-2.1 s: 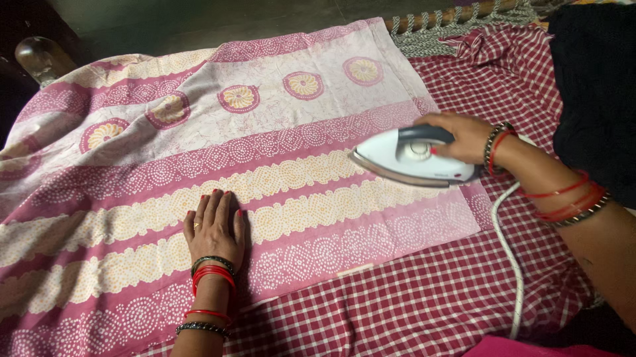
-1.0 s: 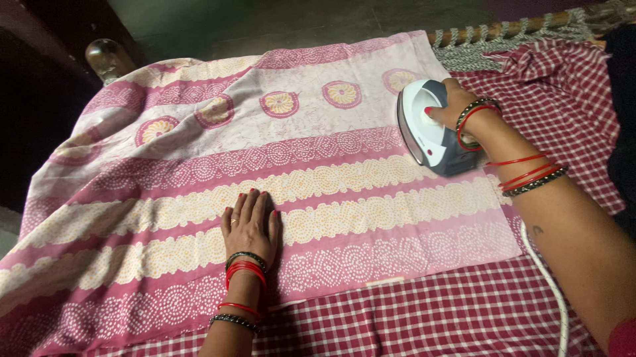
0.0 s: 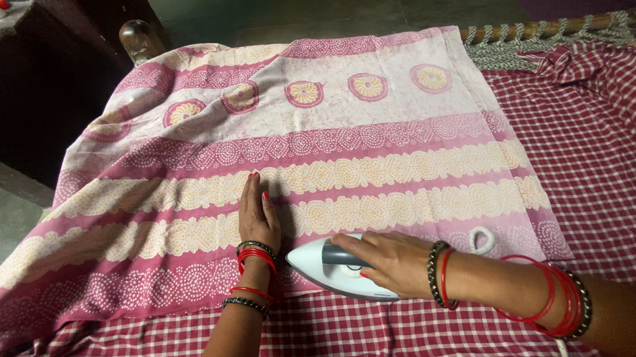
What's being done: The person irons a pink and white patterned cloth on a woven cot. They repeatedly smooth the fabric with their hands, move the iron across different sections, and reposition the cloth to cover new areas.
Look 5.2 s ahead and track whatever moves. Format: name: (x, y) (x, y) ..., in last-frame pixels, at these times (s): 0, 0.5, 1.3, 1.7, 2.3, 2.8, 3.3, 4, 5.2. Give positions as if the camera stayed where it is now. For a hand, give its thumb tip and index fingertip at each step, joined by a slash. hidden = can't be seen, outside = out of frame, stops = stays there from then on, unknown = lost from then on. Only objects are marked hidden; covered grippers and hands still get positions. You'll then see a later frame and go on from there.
white and grey electric iron: (346, 267) (444, 155) (447, 227) (399, 240) (354, 137) (273, 224) (292, 215) (488, 133) (385, 154)
left hand: (264, 195)/(255, 175) (272, 197)/(262, 176) (279, 201)/(265, 178) (279, 199)/(265, 177) (272, 194)/(259, 172) (183, 199)/(168, 182) (189, 199)/(179, 185) (233, 206)/(227, 190) (232, 206)/(226, 190)
right hand: (364, 271)/(334, 234) (452, 144)/(446, 112) (434, 227)/(417, 193) (394, 237)/(373, 205) (356, 122)/(359, 94) (296, 221)/(277, 193) (327, 210)/(306, 182) (495, 117)/(513, 85) (387, 143)/(387, 111)

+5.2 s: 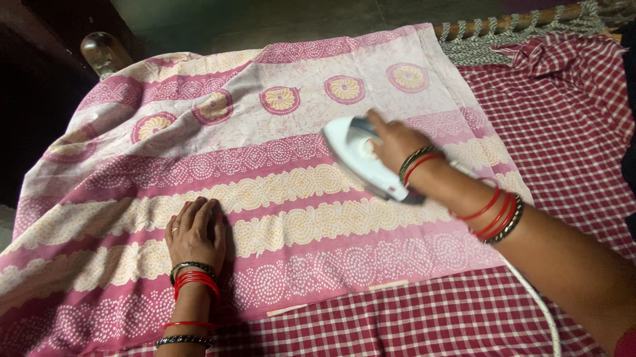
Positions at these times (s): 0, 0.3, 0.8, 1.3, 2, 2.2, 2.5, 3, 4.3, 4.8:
white and grey electric iron: (368, 159) (452, 124) (528, 139) (586, 145) (597, 151) stops
pink and white patterned cloth: (273, 183) (273, 183) (273, 183) (273, 183) (273, 183) (273, 183) (290, 187) (290, 172) (323, 188) (312, 200)
left hand: (219, 218)/(212, 201) (219, 219)/(213, 201) (221, 217)/(215, 200) (218, 217)/(212, 199) (227, 246)/(224, 219) (241, 299)/(241, 262) (233, 330)/(236, 289) (196, 301)/(204, 280) outside outside/(84, 347)
right hand: (373, 145)/(371, 112) (458, 104)/(471, 77) (540, 122)/(559, 93) (616, 140)/(614, 145) (535, 267)/(542, 262) (586, 260)/(594, 250) (520, 256)/(506, 236) (582, 159)/(579, 147) outside (630, 270)/(629, 255)

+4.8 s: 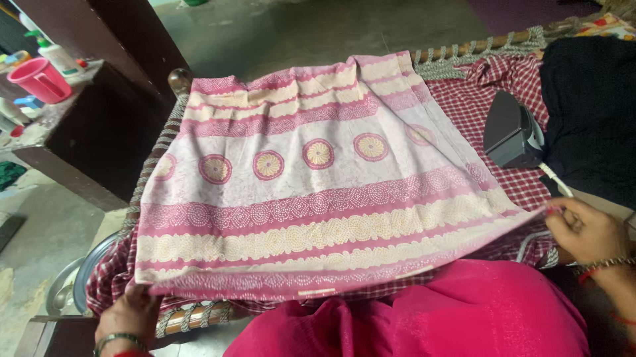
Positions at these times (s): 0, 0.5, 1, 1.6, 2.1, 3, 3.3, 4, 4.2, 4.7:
pink and white patterned cloth: (313, 183) (306, 173) (309, 165) (318, 128) (322, 201) (319, 188) (318, 184) (322, 178) stops
left hand: (157, 293)/(147, 288) (207, 248)/(187, 223) (229, 261)/(233, 251) (150, 220)/(148, 212) (221, 311)/(223, 306) (298, 183)/(286, 168) (297, 182)/(286, 168) (292, 181)/(284, 168) stops
right hand: (553, 217)/(554, 207) (480, 196)/(479, 169) (498, 185)/(489, 178) (625, 78)/(609, 72) (522, 274)/(511, 271) (438, 132)/(449, 135) (438, 125)/(455, 118) (442, 163)/(437, 149) (481, 181)/(482, 165) (473, 178)/(486, 170)

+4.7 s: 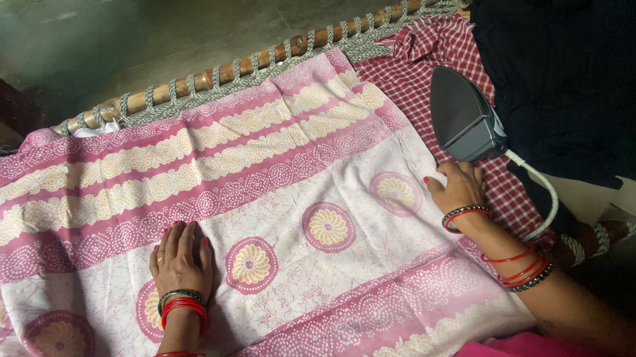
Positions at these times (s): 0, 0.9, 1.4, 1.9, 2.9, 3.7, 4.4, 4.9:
pink and white patterned cloth: (248, 223) (248, 224) (250, 225) (250, 225) (261, 218) (270, 231) stops
left hand: (205, 242)/(191, 224) (206, 241)/(191, 222) (207, 238)/(193, 219) (209, 212)/(192, 190) (237, 167)/(223, 149) (151, 206)/(123, 182) (221, 307)/(226, 280) (269, 311)/(279, 292)
right hand: (429, 183)/(442, 171) (439, 171)/(428, 151) (376, 231)/(358, 210) (330, 196)/(312, 177) (365, 86)/(375, 80) (268, 132)/(260, 112) (332, 269)/(313, 269) (292, 270)/(269, 265)

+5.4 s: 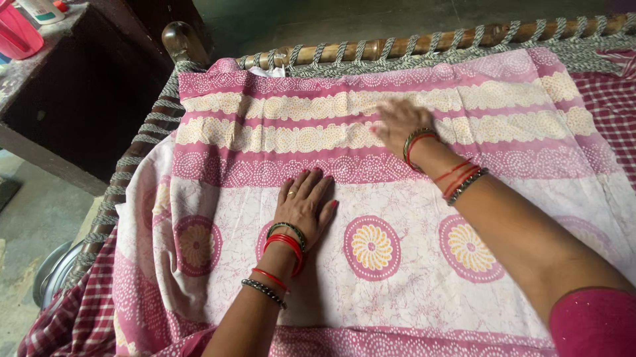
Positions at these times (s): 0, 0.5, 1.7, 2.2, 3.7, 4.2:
white and grey electric iron: outside outside outside outside (475, 270) (404, 276)
left hand: (335, 203)/(325, 176) (334, 191)/(325, 164) (295, 238)/(278, 208) (316, 279)/(304, 247) (269, 263)/(262, 236) (257, 258)/(256, 236)
right hand: (355, 150)/(353, 125) (459, 100)/(472, 83) outside outside (486, 278)/(477, 245) (408, 283)/(391, 250)

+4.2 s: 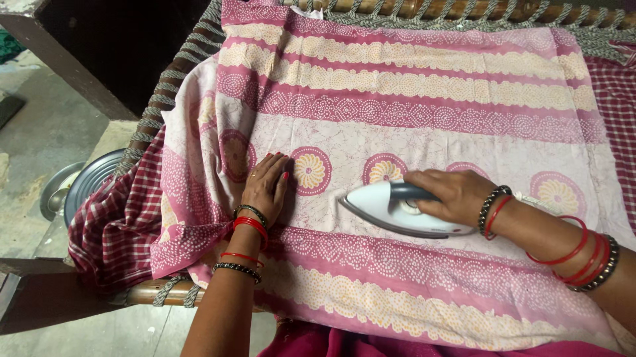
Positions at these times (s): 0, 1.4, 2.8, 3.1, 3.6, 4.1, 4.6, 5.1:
white and grey electric iron: (407, 208) (406, 170) (344, 115) (332, 120) (317, 176) (360, 129) (477, 106) (584, 118)
left hand: (285, 175)/(285, 156) (360, 173)/(354, 156) (278, 204)/(261, 165) (271, 196)/(249, 161) (251, 199)/(229, 165) (302, 184)/(294, 145) (339, 184)/(296, 148) (309, 149)/(267, 156)
right hand: (414, 206)/(404, 178) (551, 301)/(562, 294) (345, 105)/(354, 87) (331, 110)/(338, 93) (321, 173)/(314, 155) (363, 117)/(371, 97) (488, 91)/(507, 74) (600, 103)/outside

